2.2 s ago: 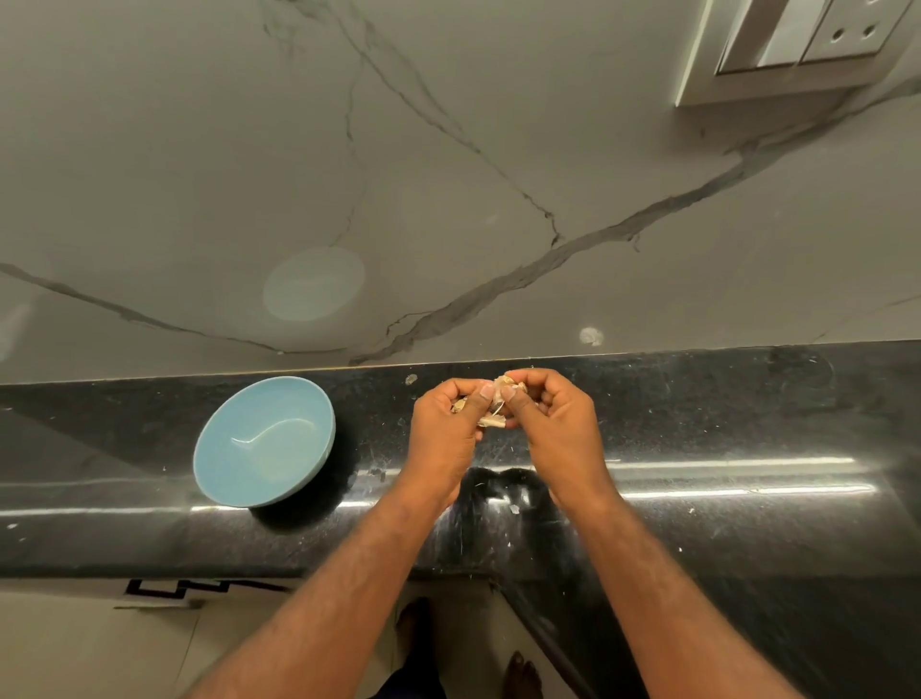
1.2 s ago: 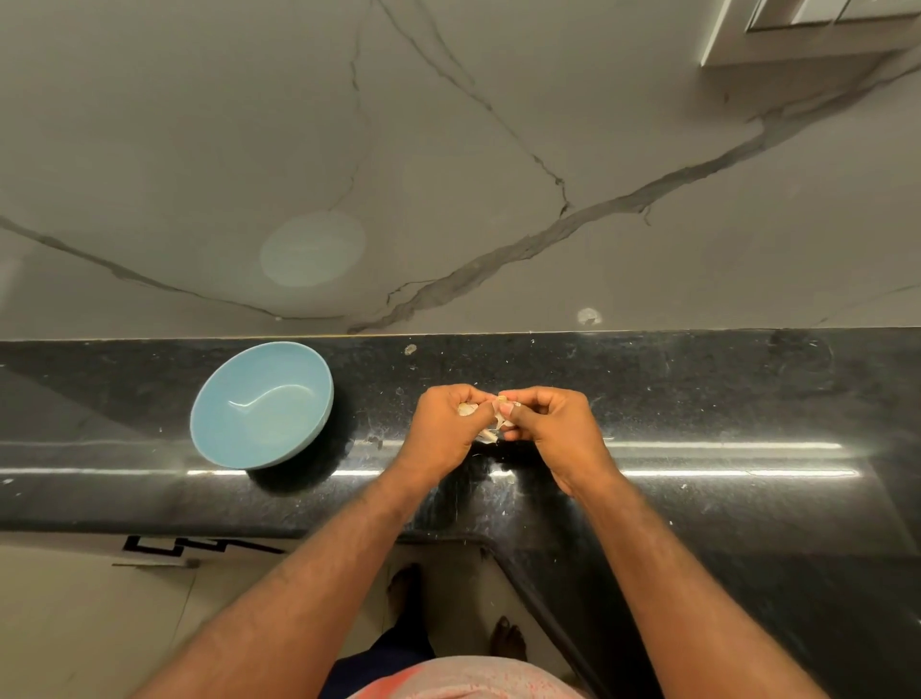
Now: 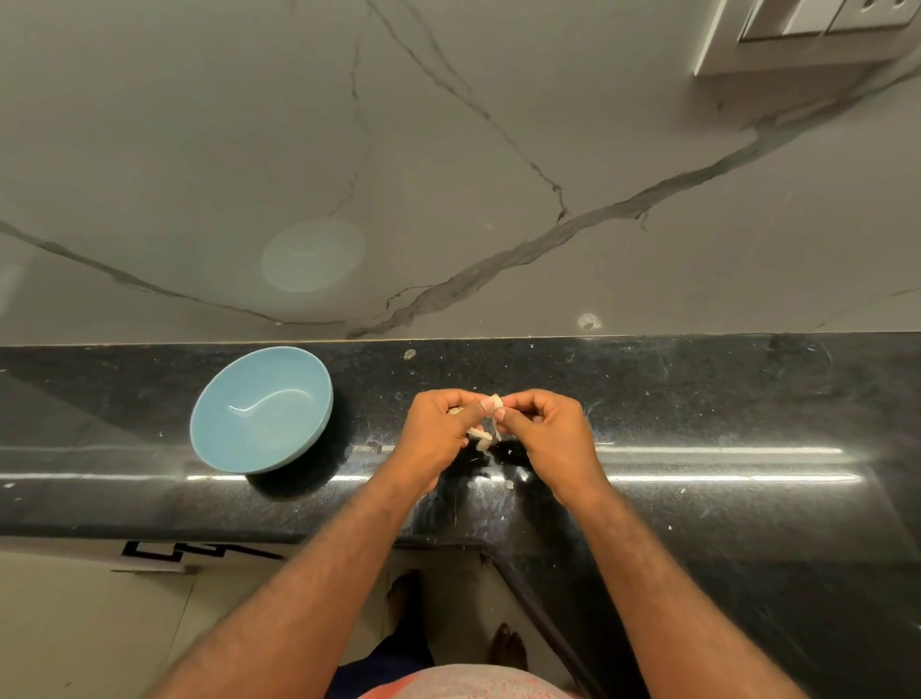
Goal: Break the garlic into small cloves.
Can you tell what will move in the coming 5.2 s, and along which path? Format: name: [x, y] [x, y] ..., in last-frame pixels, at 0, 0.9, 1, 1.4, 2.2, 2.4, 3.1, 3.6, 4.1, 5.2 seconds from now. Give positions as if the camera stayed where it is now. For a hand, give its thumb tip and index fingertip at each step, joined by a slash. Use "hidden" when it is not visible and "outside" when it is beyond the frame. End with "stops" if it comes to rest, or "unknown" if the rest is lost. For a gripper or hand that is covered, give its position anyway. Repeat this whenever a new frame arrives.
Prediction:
white garlic cluster: [494, 409] [497, 403] [497, 402] [497, 408] [508, 410] [502, 410] [501, 414] [501, 414] [500, 402] [514, 402]
left hand: [490, 400]/[496, 401] [502, 400]/[505, 398] [501, 404]/[506, 399] [495, 409]/[502, 408] [511, 414]/[513, 411] [492, 413]/[502, 419] [499, 420]/[501, 425] [496, 418]/[501, 417] [500, 410]/[506, 415] [509, 404]/[514, 406]
right hand: [498, 408]/[496, 406] [501, 400]/[497, 387] [501, 402]/[496, 387] [494, 413]/[489, 396] [518, 389]/[508, 401] [512, 403]/[497, 403] [498, 421]/[495, 409] [505, 419]/[496, 403] [498, 409]/[495, 403] [512, 409]/[509, 409]

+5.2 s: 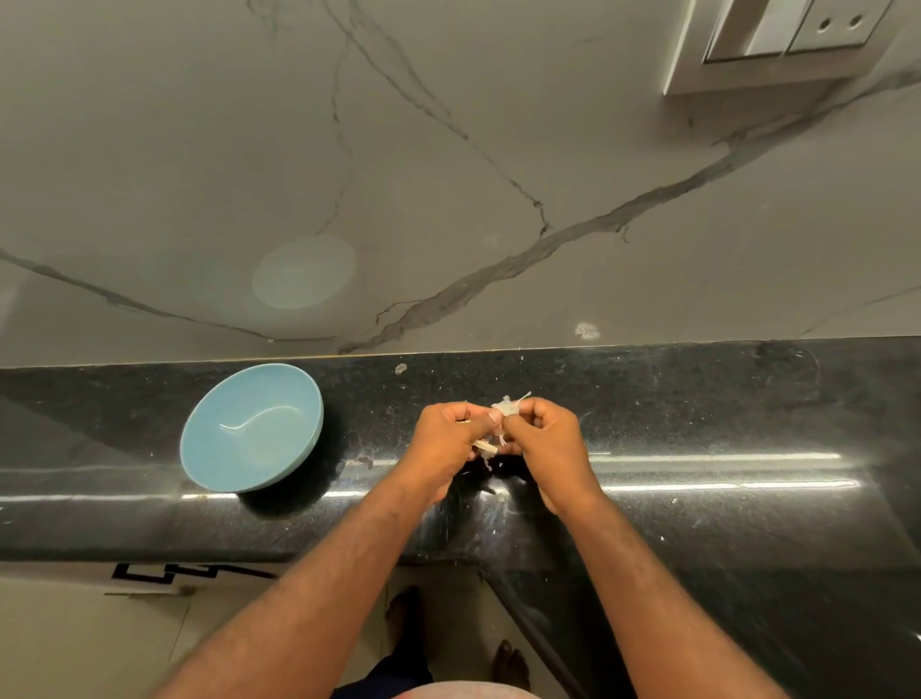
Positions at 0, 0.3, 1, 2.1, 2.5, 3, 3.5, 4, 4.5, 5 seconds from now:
white garlic cluster: [502, 415] [500, 426] [495, 433] [468, 424] [473, 414] [463, 416] [474, 423] [503, 431] [474, 444] [472, 421]
left hand: [498, 416]/[503, 419] [488, 430]/[500, 435] [494, 445]/[494, 437] [474, 437]/[470, 394] [454, 424]/[465, 405] [457, 413]/[469, 396] [461, 420]/[467, 407] [439, 439]/[445, 431] [468, 436]/[476, 429] [471, 422]/[476, 414]
right hand: [500, 422]/[498, 422] [503, 435]/[500, 436] [497, 442]/[509, 434] [476, 419]/[468, 412] [489, 412]/[485, 398] [460, 421]/[461, 409] [461, 426]/[466, 417] [501, 433]/[499, 424] [475, 446]/[474, 443] [472, 423]/[468, 413]

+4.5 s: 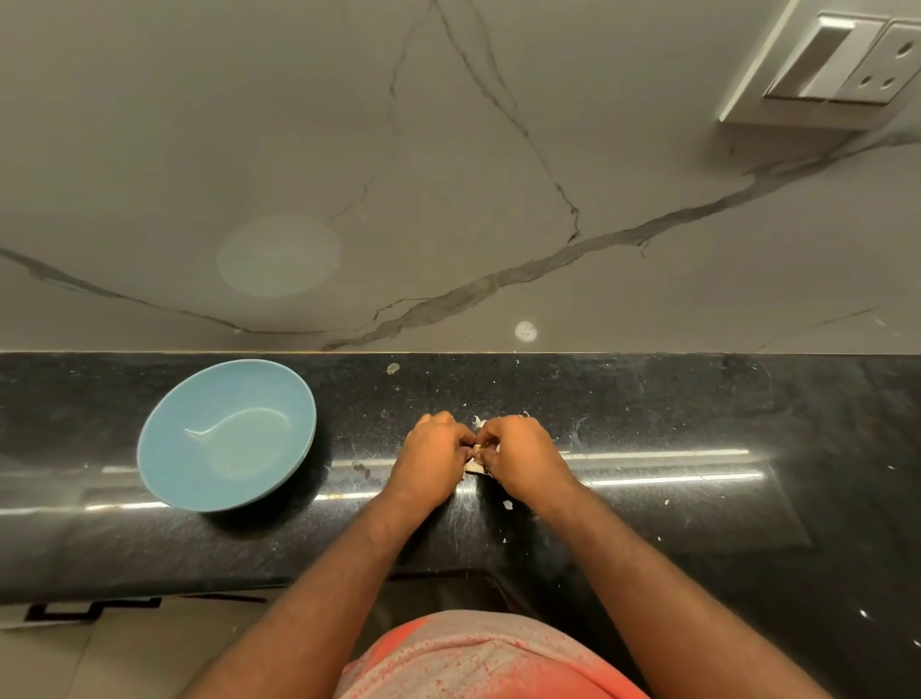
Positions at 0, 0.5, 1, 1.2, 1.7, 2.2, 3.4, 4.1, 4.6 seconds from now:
white garlic cluster: [478, 450] [487, 427] [483, 430] [483, 429] [485, 432] [498, 426] [502, 415] stops
left hand: [472, 441]/[478, 434] [487, 429]/[492, 421] [483, 433]/[487, 427] [484, 433]/[487, 429] [473, 431]/[479, 414] [501, 424]/[504, 419] [506, 425]/[508, 417] [513, 419]/[510, 415] [514, 425]/[512, 419]
right hand: [480, 452]/[477, 449] [489, 430]/[483, 420] [485, 429]/[478, 422] [479, 434]/[474, 427] [487, 435]/[489, 422] [506, 419]/[500, 416] [503, 424]/[500, 397] [508, 424]/[505, 400] [510, 424]/[508, 401]

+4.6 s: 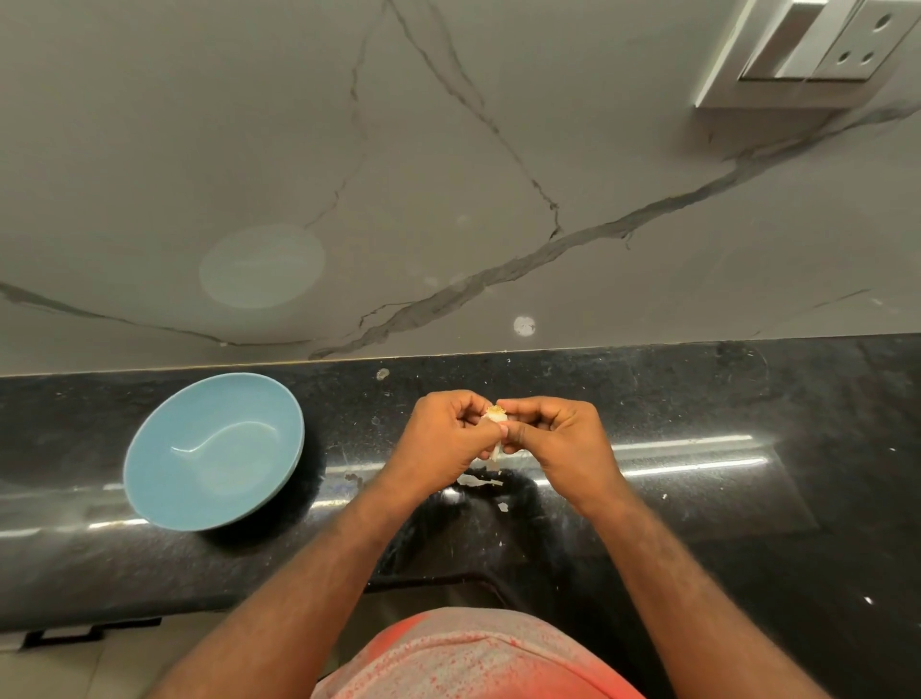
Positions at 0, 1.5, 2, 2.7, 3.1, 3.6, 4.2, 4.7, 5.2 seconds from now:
left hand: [503, 428]/[501, 421] [496, 403]/[498, 402] [488, 410]/[490, 391] [493, 407]/[497, 400] [487, 400]/[491, 393] [492, 411]/[496, 402] [489, 418]/[490, 413] [487, 412]/[496, 401] [496, 426]/[503, 408]
right hand: [500, 427]/[496, 404] [500, 407]/[495, 390] [491, 406]/[486, 397] [494, 409]/[491, 400] [490, 401]/[481, 385] [490, 411]/[485, 399] [482, 422]/[478, 408] [492, 414]/[483, 404] [491, 426]/[492, 417]

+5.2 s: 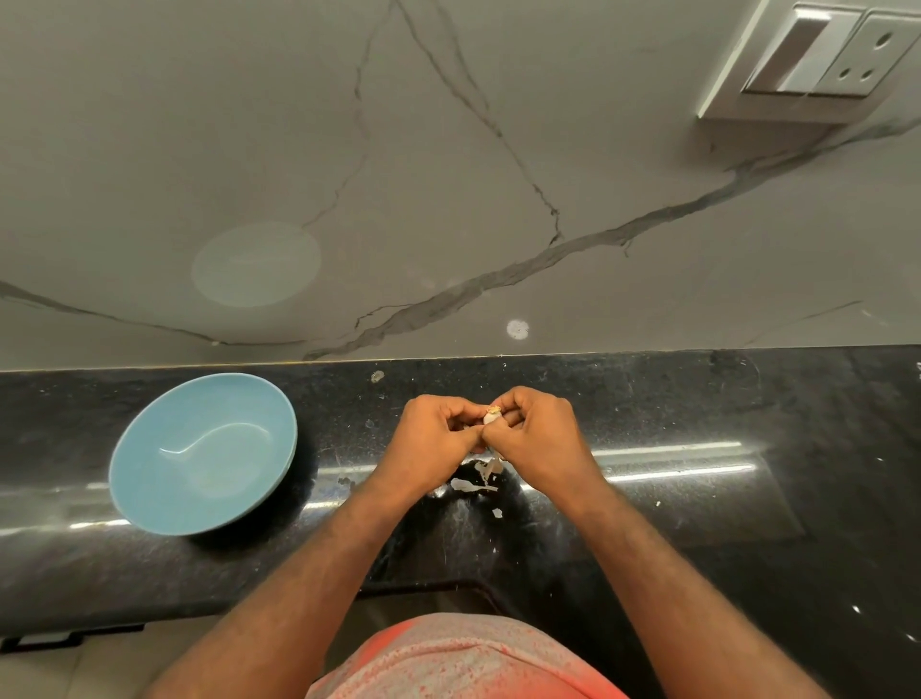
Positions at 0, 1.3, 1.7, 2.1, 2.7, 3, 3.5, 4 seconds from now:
white garlic cluster: [492, 418] [492, 421] [478, 415] [478, 411] [472, 411] [478, 417] stops
left hand: [492, 431]/[500, 413] [483, 420]/[492, 417] [481, 414]/[484, 402] [473, 407]/[486, 396] [464, 402]/[478, 385] [468, 401]/[481, 391] [465, 394]/[475, 382] [466, 397]/[483, 387]
right hand: [487, 431]/[488, 422] [487, 421]/[490, 422] [489, 414]/[480, 411] [479, 408]/[476, 405] [472, 406]/[469, 405] [474, 407]/[475, 409] [479, 400]/[471, 401] [471, 408]/[472, 406]

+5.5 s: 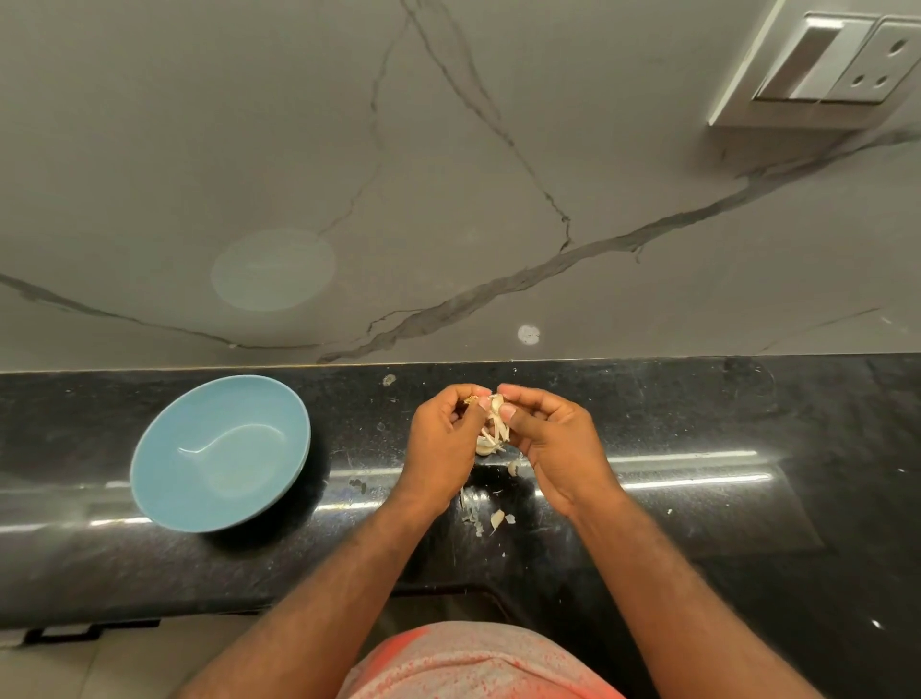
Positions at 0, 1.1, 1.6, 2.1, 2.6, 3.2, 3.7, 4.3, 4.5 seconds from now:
white garlic cluster: [492, 415] [487, 423] [483, 419] [486, 424] [493, 418] [487, 417] [497, 422] [503, 418] [524, 432]
left hand: [484, 400]/[492, 394] [480, 405]/[486, 393] [472, 397]/[480, 385] [472, 396]/[480, 386] [479, 396]/[492, 382] [475, 400]/[487, 383] [483, 401]/[497, 408] [460, 398]/[470, 399] [469, 423]/[480, 418]
right hand: [502, 412]/[498, 391] [487, 412]/[484, 410] [489, 404]/[476, 406] [484, 408]/[477, 408] [490, 401]/[484, 401] [491, 401]/[477, 400] [488, 420]/[490, 415] [493, 414]/[486, 399] [500, 435]/[503, 430]

